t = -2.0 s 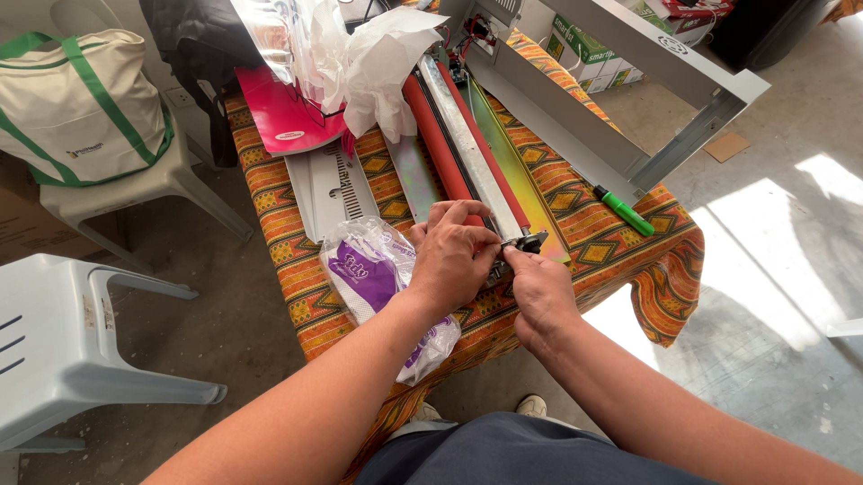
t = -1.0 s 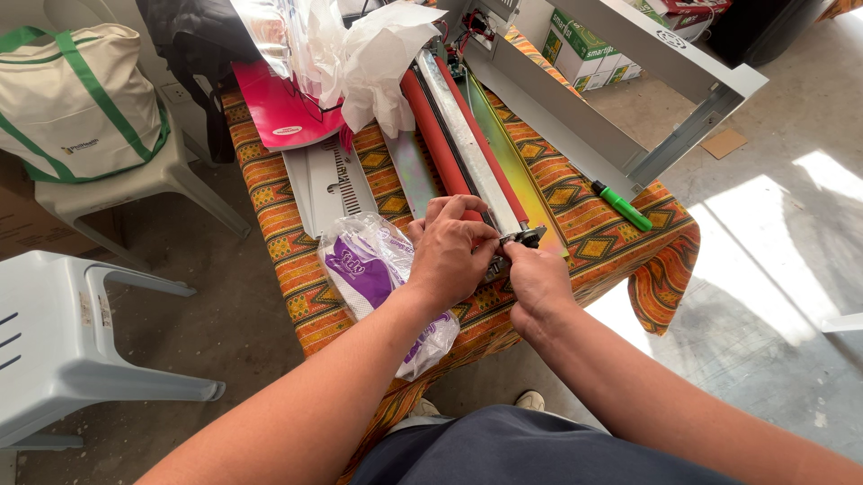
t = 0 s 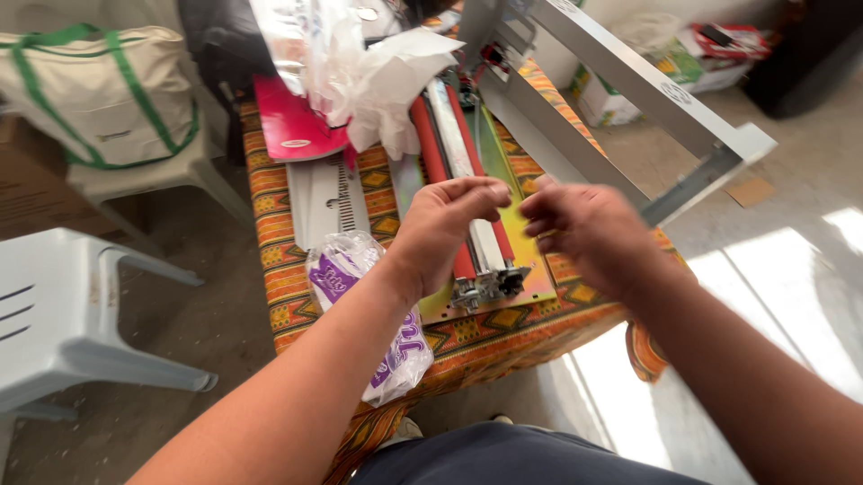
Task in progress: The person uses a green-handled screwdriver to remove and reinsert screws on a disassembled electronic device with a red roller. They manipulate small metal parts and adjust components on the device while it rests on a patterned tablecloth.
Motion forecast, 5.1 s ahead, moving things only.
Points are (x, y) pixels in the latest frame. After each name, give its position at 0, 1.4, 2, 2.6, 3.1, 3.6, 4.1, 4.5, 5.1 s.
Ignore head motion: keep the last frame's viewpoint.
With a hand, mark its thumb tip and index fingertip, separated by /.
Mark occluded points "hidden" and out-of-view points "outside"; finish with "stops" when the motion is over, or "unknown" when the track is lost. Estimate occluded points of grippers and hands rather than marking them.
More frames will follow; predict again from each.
green screwdriver handle: hidden (636, 191) (639, 230) (606, 344) (585, 418) (540, 418) (523, 396) (517, 391) (508, 387)
metal screwdriver shaft: hidden (544, 163) (552, 200) (545, 253) (531, 322) (504, 325) (496, 313) (492, 307) (489, 306)
left hand: (499, 193)/(506, 194) (493, 154)/(508, 153) (507, 183)/(515, 182) (508, 226)/(513, 228) (493, 286)/(506, 294) (451, 286)/(451, 276) (475, 281)/(477, 274) stops
right hand: (549, 194)/(535, 212) (578, 184)/(563, 163) (580, 213)/(563, 194) (557, 274)/(547, 257) (537, 339)/(520, 336) (509, 341)/(499, 339) (496, 323)/(490, 322) (492, 317)/(486, 316) (494, 307)/(488, 317)

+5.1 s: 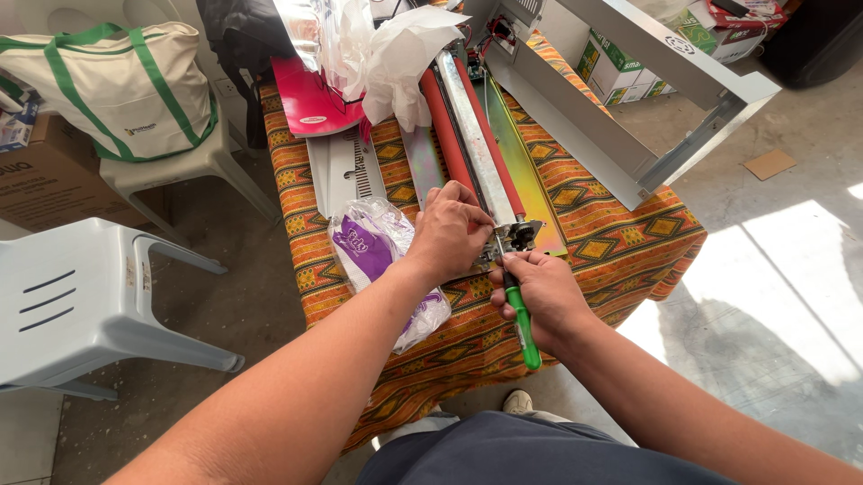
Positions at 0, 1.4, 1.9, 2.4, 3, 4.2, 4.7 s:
left hand: (488, 232)/(490, 228) (489, 232)/(490, 230) (489, 233)/(491, 231) (489, 231)/(491, 228) (491, 233)/(492, 229) (496, 257)/(491, 266) (489, 226)/(490, 222)
right hand: (507, 253)/(501, 264) (503, 251)/(492, 257) (504, 246)/(500, 257) (504, 250)/(493, 259) (507, 251)/(503, 261) (513, 291)/(524, 292) (521, 292)/(521, 302)

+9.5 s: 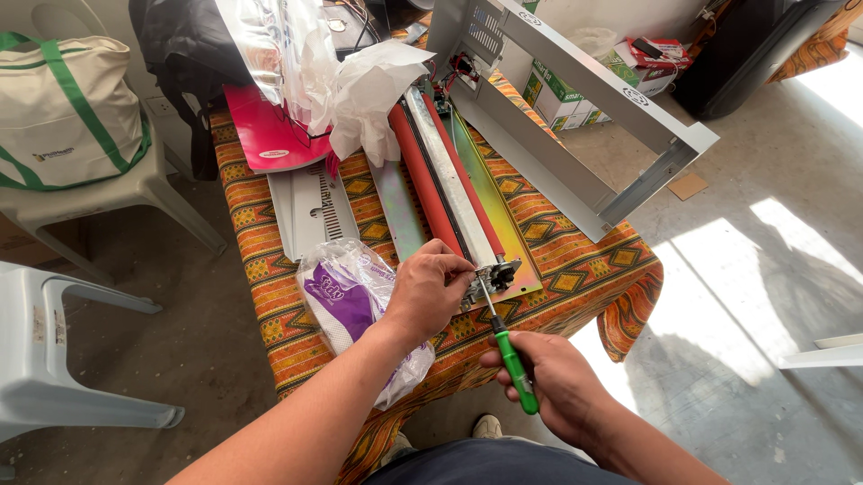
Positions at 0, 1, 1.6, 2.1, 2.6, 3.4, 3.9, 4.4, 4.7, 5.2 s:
green screwdriver handle: (516, 372) (522, 372) (528, 365) (526, 367) (522, 370) (495, 353) (492, 357) (488, 360) (483, 362) (491, 364)
metal screwdriver shaft: (491, 306) (492, 304) (496, 300) (492, 294) (495, 296) (515, 265) (501, 273) (512, 272) stops
right hand: (511, 327)/(500, 339) (496, 323)/(494, 327) (509, 306)/(494, 316) (496, 304)/(483, 311) (496, 301)/(487, 303) (477, 273)/(481, 281) stops

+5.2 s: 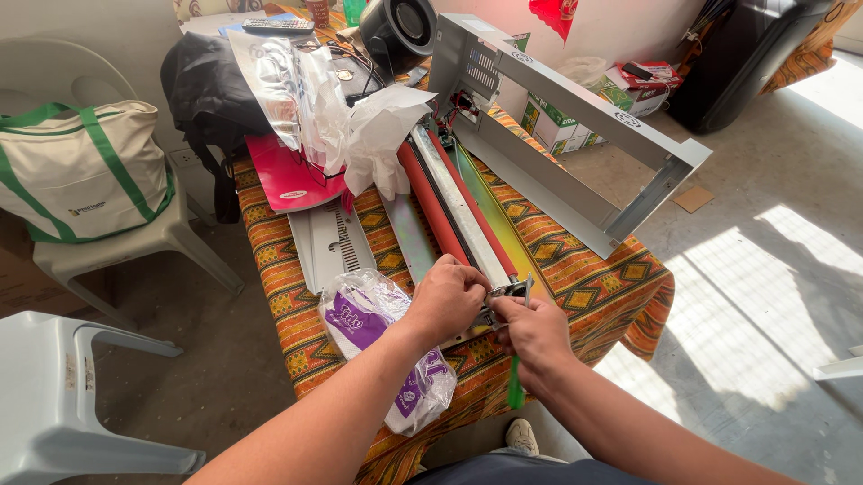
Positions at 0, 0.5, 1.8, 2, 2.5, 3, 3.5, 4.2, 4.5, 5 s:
green screwdriver handle: (515, 381) (631, 328) (557, 246) (551, 253) (531, 205) (434, 242) (445, 311) (448, 301) (450, 297) (452, 288)
metal screwdriver shaft: (527, 291) (587, 256) (519, 200) (510, 211) (508, 185) (500, 179) (495, 206) (480, 205) (480, 220) (482, 216)
left hand: (479, 286)/(487, 290) (473, 260)/(469, 269) (474, 283)/(441, 269) (477, 282)/(464, 256) (525, 204)/(515, 232) (428, 254)/(410, 254) (420, 272)/(409, 262) (482, 269)/(470, 267) (504, 275)/(474, 276) (497, 280)/(477, 285)
right hand: (495, 299)/(500, 306) (570, 272)/(576, 278) (513, 197)/(503, 224) (511, 204)/(498, 226) (516, 185)/(505, 199) (505, 157)/(499, 171) (492, 194)/(488, 198) (474, 205)/(469, 199) (474, 212)/(470, 208) (475, 215)/(473, 211)

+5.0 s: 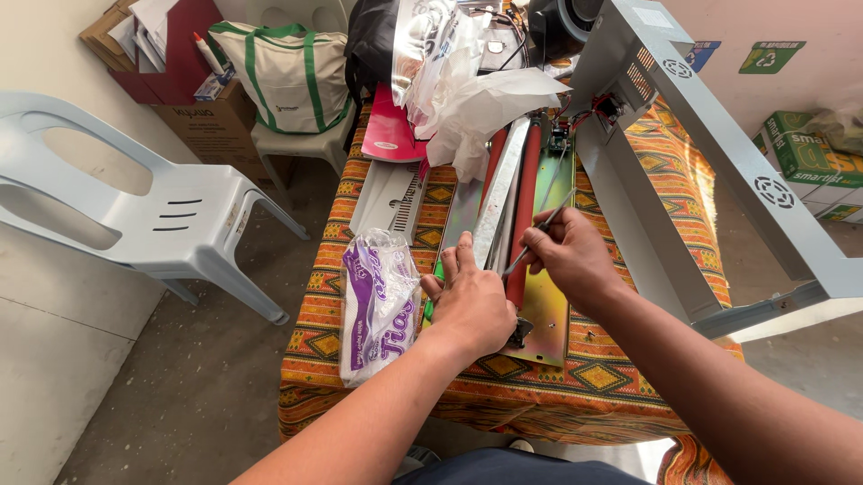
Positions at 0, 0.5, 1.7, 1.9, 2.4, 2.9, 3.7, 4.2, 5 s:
right hand: (527, 231)/(532, 227) (523, 235)/(528, 231) (510, 235)/(512, 233) (523, 215)/(526, 225) (519, 232)/(519, 236) (506, 234)/(513, 241) (507, 233)/(515, 239) (501, 235)/(511, 242) (511, 231)/(519, 239)

